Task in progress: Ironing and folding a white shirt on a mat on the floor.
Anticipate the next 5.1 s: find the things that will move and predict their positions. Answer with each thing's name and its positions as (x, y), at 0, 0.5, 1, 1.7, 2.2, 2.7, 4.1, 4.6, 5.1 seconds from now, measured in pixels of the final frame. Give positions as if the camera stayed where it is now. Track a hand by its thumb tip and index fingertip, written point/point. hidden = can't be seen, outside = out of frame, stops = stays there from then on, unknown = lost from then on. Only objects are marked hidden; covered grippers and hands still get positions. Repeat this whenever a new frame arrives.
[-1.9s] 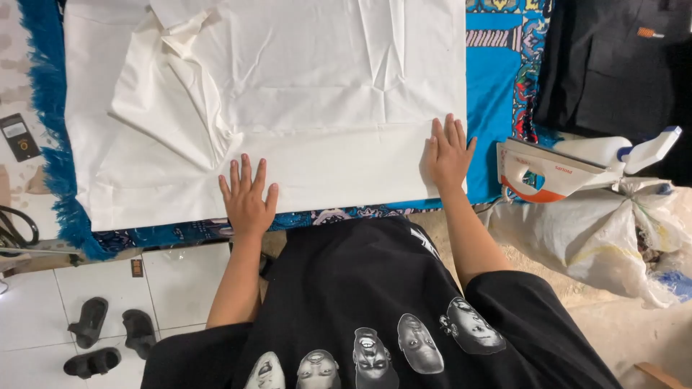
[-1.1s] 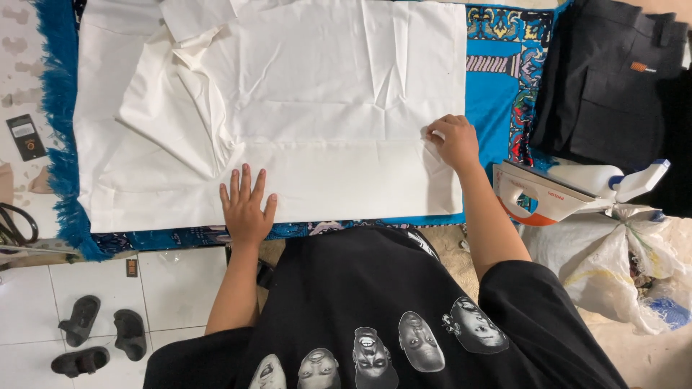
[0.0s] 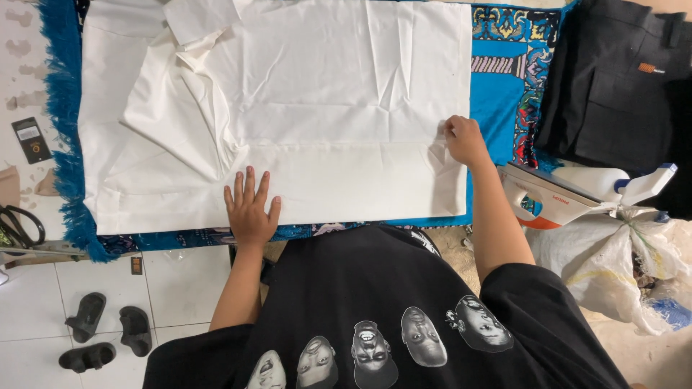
white spray bottle: (601, 182) (601, 182) (601, 182) (601, 182) (601, 182) (601, 182) (601, 236) (394, 274) (354, 274)
left hand: (279, 196)/(268, 173) (278, 195)/(267, 172) (276, 195)/(266, 172) (274, 195)/(264, 172) (259, 188)/(243, 166) (249, 213)/(235, 193) (229, 232)/(201, 221) (255, 223)/(247, 200) (191, 234)/(182, 212)
right hand: (447, 130)/(444, 131) (445, 132)/(446, 132) (435, 138)/(438, 139) (437, 129)/(440, 130) (418, 167)/(425, 142) (411, 194)/(423, 167) (655, 245)/(657, 240) (377, 273)/(385, 259) (349, 264)/(359, 251)

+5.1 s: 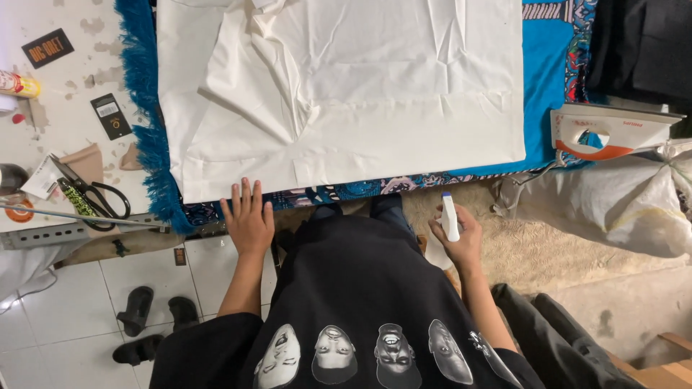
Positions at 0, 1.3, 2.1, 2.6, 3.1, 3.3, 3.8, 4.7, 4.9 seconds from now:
white spray bottle: (446, 229) (370, 234) (410, 221) (461, 201) (505, 210) (508, 209) (520, 179) (471, 202) (434, 193)
left hand: (270, 203)/(259, 182) (200, 202)/(187, 182) (206, 200)/(189, 180) (344, 191)/(342, 166) (390, 196)/(390, 168) (391, 194)/(391, 166) (389, 194)/(387, 166) (354, 187)/(341, 162) (304, 187)/(285, 170)
right hand: (431, 223)/(440, 211) (360, 232)/(362, 213) (401, 216)/(410, 204) (442, 192)/(455, 180) (480, 202)/(492, 191) (486, 201)/(496, 195) (497, 168)/(507, 163) (445, 207)/(450, 190) (418, 201)/(418, 183)

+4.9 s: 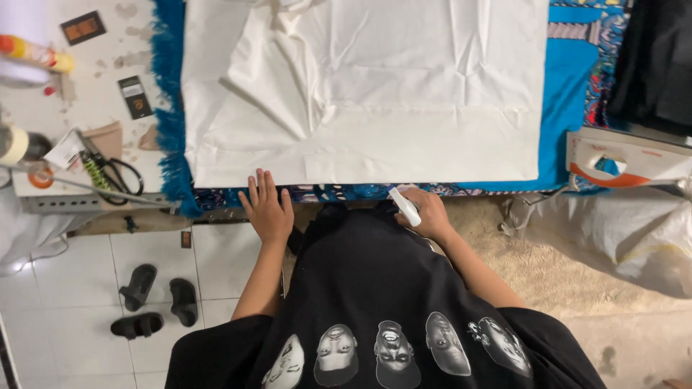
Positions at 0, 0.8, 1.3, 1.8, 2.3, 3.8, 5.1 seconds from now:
white spray bottle: (409, 212) (321, 205) (452, 238) (642, 239) (685, 180) (689, 151) (689, 151)
white and orange iron: (621, 161) (621, 161) (621, 161) (621, 161) (621, 161) (431, 173) (413, 149)
left hand: (285, 191)/(268, 171) (228, 178)/(216, 183) (206, 191)/(189, 203) (370, 197)/(365, 171) (388, 208)/(381, 179) (373, 168)/(370, 141) (370, 161)/(360, 132)
right hand: (397, 217)/(399, 200) (314, 216)/(309, 194) (436, 237)/(444, 219) (668, 237)/outside outside (438, 178)/(439, 172) (415, 140)/(421, 145)

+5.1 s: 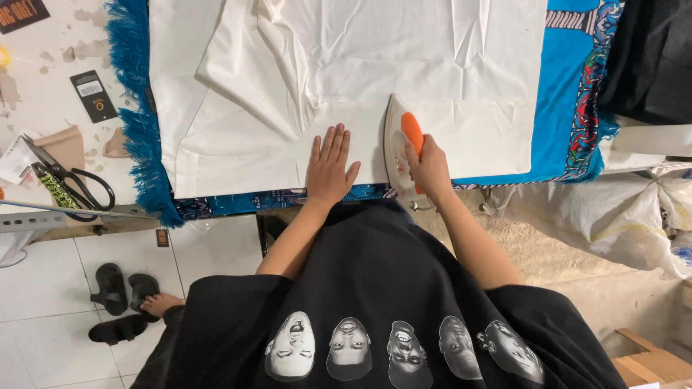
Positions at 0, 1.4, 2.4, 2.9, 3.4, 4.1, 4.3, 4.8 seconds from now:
white and orange iron: (405, 150) (439, 168) (450, 135) (463, 162) (476, 177) (485, 177) (509, 159) (494, 176)
left hand: (360, 162)/(349, 131) (382, 164)/(378, 133) stops
right hand: (408, 143)/(413, 146) (441, 165)/(448, 171) (454, 128)/(458, 135) (469, 154)/(475, 160) (482, 170)/(486, 178) (488, 173)/(495, 181) (513, 149)/(520, 159) (494, 170)/(500, 177)

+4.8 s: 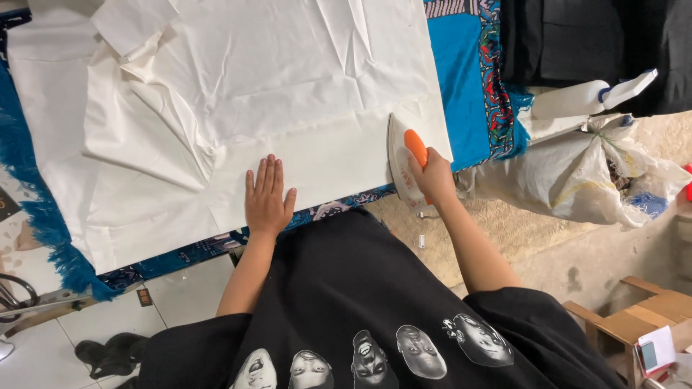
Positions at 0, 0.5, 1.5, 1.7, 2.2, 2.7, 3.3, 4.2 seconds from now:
white and orange iron: (411, 162) (409, 169) (415, 146) (390, 169) (389, 153) (423, 132) (362, 161) (412, 158)
left hand: (295, 189)/(280, 160) (296, 188)/(280, 160) (296, 188)/(280, 159) (296, 188)/(280, 160) (291, 183)/(276, 158) (284, 177)/(267, 152) (287, 177)/(269, 152) (290, 201)/(271, 174)
right hand: (408, 157)/(421, 161) (405, 155)/(411, 173) (419, 130)/(422, 147) (388, 160)/(401, 174) (392, 159)/(393, 146) (429, 133)/(433, 125) (366, 170)/(371, 157) (416, 165)/(422, 158)

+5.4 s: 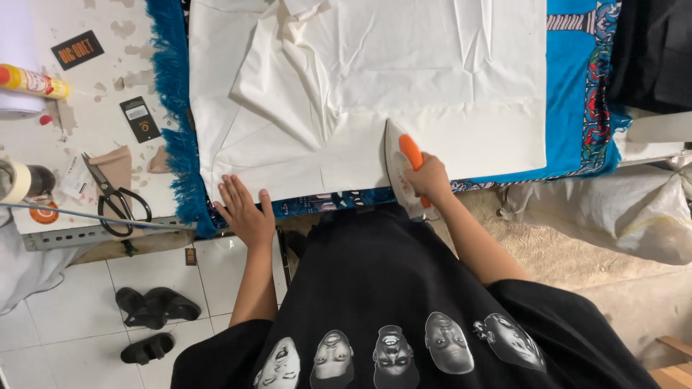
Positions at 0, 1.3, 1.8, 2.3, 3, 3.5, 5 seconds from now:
white and orange iron: (408, 168) (350, 169) (371, 177) (382, 179) (373, 168) (307, 171) (254, 195)
left hand: (264, 191)/(233, 177) (249, 192)/(210, 195) (230, 197)/(230, 202) (223, 198)/(223, 206) (226, 198)/(217, 205) (235, 196)/(229, 195) (301, 242)/(311, 247)
right hand: (412, 172)/(414, 161) (368, 178)/(364, 173) (389, 185)/(383, 180) (397, 185)/(392, 180) (386, 176)/(382, 169) (319, 177)/(317, 168) (268, 199)/(264, 191)

